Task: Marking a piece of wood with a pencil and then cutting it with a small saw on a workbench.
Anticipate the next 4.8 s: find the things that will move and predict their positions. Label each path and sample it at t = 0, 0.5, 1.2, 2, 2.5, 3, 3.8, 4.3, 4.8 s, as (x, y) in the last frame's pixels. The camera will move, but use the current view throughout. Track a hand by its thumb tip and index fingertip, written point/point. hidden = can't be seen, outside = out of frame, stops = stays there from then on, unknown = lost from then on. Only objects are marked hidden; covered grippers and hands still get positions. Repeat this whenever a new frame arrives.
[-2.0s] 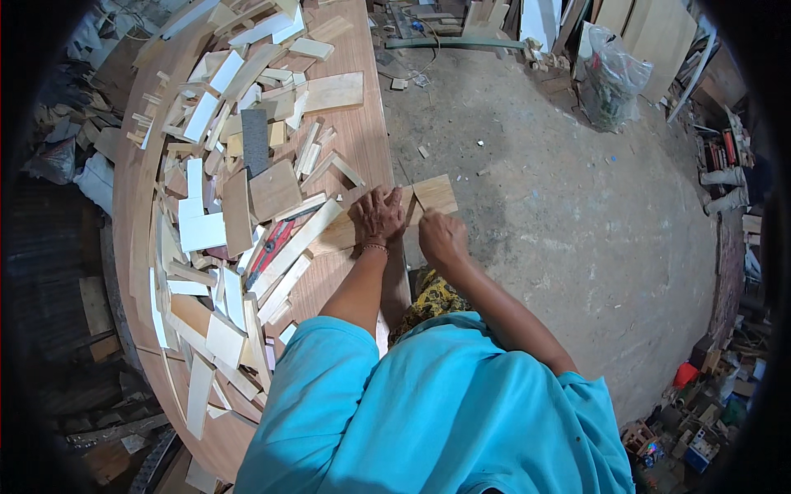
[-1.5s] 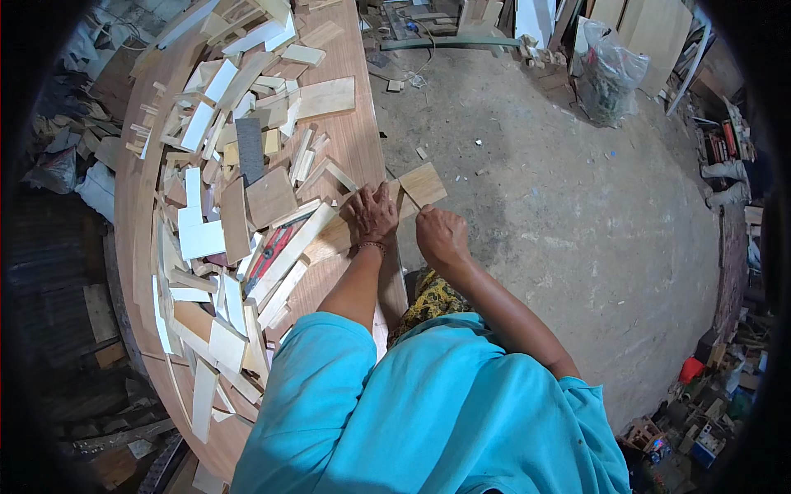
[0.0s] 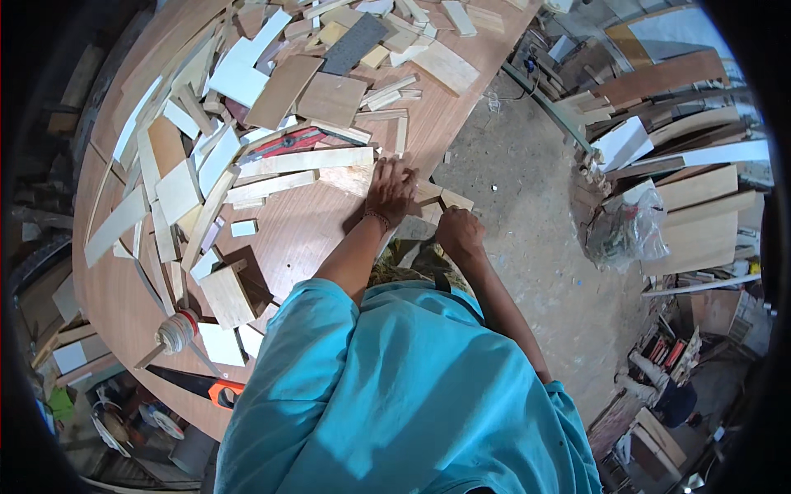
small thin-bladed saw: (441, 203) (441, 206) (443, 191) (441, 189) (440, 192) (441, 197) (443, 184) (442, 189) (441, 197)
right hand: (446, 222)/(448, 224) (447, 228)/(449, 232) (438, 209)/(440, 210) (439, 211)/(439, 212) (440, 213)/(441, 212) (439, 222)/(442, 222) (441, 206)/(442, 210) (441, 212)/(443, 214) (445, 222)/(445, 226)

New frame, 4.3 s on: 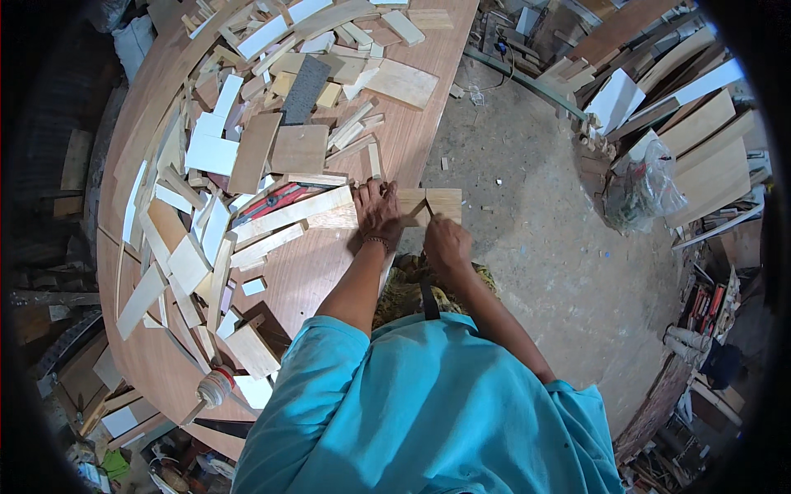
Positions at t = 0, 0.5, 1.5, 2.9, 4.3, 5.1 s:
light wooden board: (410, 204) (407, 203) (410, 197) (425, 194) stops
right hand: (433, 231)/(436, 232) (439, 241)/(441, 243) (430, 224)/(430, 225) (423, 216)/(425, 217) (427, 224)/(430, 226) (432, 235)/(433, 234)

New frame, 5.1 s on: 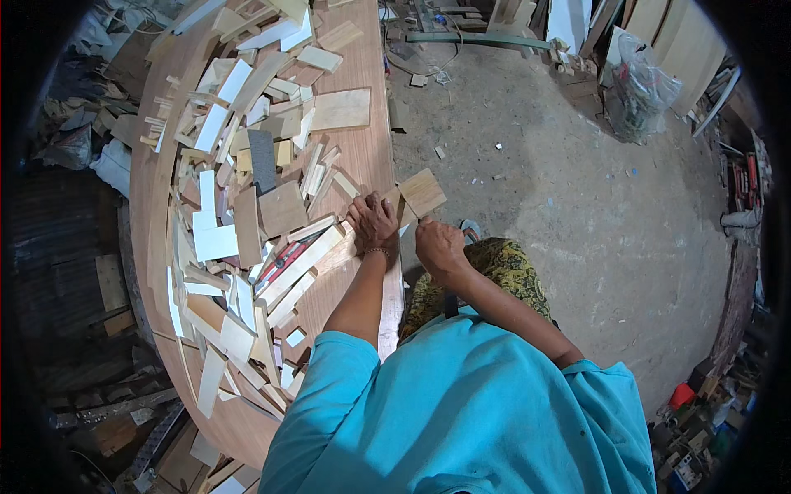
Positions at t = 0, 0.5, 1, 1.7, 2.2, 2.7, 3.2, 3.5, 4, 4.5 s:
right hand: (425, 237)/(428, 235) (416, 224)/(419, 226) (425, 235)/(429, 232) (421, 226)/(426, 227) (431, 241)/(437, 244) (431, 233)/(434, 234) (419, 225)/(422, 221) (427, 231)/(432, 233) (421, 223)/(426, 222) (412, 216)/(417, 217)

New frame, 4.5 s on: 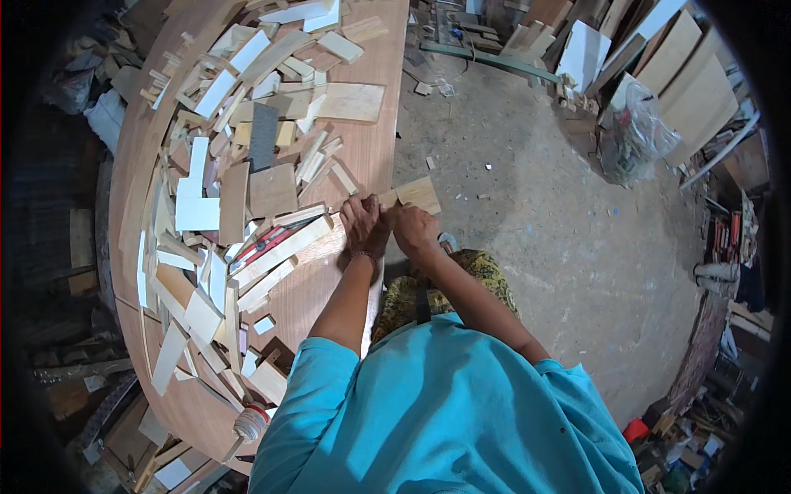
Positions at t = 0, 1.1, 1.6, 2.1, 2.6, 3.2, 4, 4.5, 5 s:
small thin-bladed saw: (398, 200) (404, 195) (401, 205) (408, 211) (412, 213) (414, 217) (414, 199) stops
left hand: (386, 207)/(375, 197) (387, 208)/(383, 200) (384, 205)/(373, 196) (385, 204)/(374, 192) (399, 213)/(375, 181) (395, 214)/(375, 190) (399, 190)/(388, 186) (401, 216)/(390, 193) (404, 230)/(390, 194)
right hand: (403, 219)/(407, 221) (412, 222)/(416, 221) (414, 226)/(417, 225) (426, 237)/(430, 238) (428, 240)/(432, 243) (428, 249)/(436, 251) (429, 244)/(432, 247) stops

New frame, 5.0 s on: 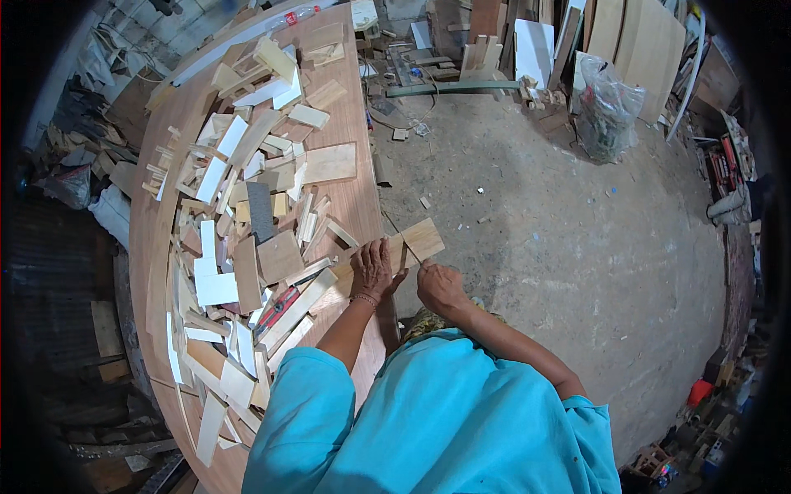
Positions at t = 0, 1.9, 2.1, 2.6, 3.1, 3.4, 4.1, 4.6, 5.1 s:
light wooden board: (399, 247) (406, 262) (399, 256) (403, 255) (406, 254) (400, 251) (404, 248) (403, 249) (402, 257)
small thin-bladed saw: (403, 240) (421, 260) (402, 253) (397, 245) (401, 254) (401, 257) (396, 247) (400, 254) (402, 252)
left hand: (405, 269)/(384, 239) (426, 281)/(403, 243) (406, 265)/(386, 242) (398, 268)/(391, 245) (392, 264)/(385, 244) (389, 262)/(381, 242) (391, 260)/(385, 242) (389, 261)/(382, 242) (388, 263)/(389, 246)
right hand: (425, 276)/(428, 276) (437, 274)/(443, 281) (419, 275)/(425, 281) (412, 276)/(416, 276) (417, 287)/(421, 285) (419, 288)/(423, 288) (407, 271)/(410, 271) (411, 279)/(416, 278) (408, 277)/(413, 278)

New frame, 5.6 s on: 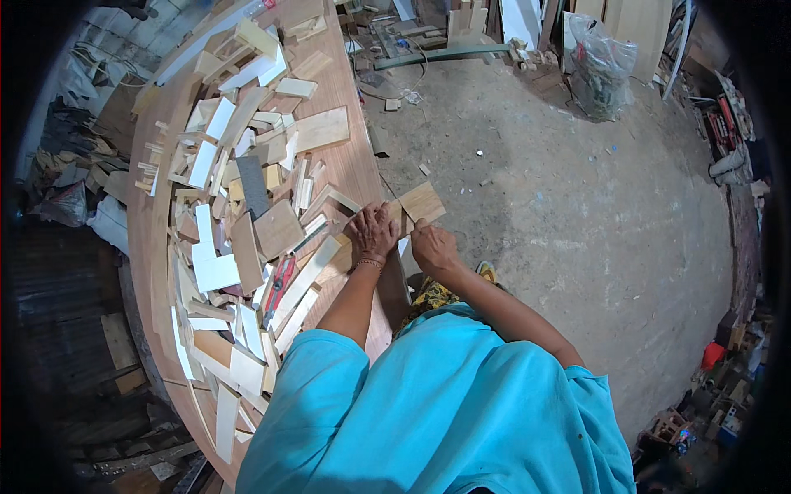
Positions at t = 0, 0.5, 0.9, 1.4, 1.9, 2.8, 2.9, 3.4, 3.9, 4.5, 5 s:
light wooden board: (407, 211) (409, 210) (412, 209) (410, 212) (406, 209) (408, 207) (409, 208) (404, 209) (404, 213) (402, 211) (394, 222)
small thin-bladed saw: (399, 203) (395, 198) (406, 206) (408, 215) (399, 204) (409, 215) (409, 218) (407, 220) (405, 214) (407, 209) (409, 209)
left hand: (396, 222)/(386, 203) (391, 221)/(381, 208) (397, 219)/(385, 205) (401, 222)/(390, 208) (396, 219)/(386, 205) (395, 216)/(385, 201) (395, 217)/(386, 202) (394, 216)/(383, 202) (395, 219)/(386, 206) (395, 216)/(376, 210) (402, 222)/(376, 216)
right hand: (420, 236)/(424, 235) (408, 230)/(413, 227) (425, 242)/(429, 242) (421, 236)/(428, 248) (414, 233)/(422, 234) (435, 250)/(438, 248) (431, 248)/(434, 246) (428, 250)/(433, 249) (429, 242)/(431, 242) (428, 224)/(430, 226) (430, 219)/(433, 218)

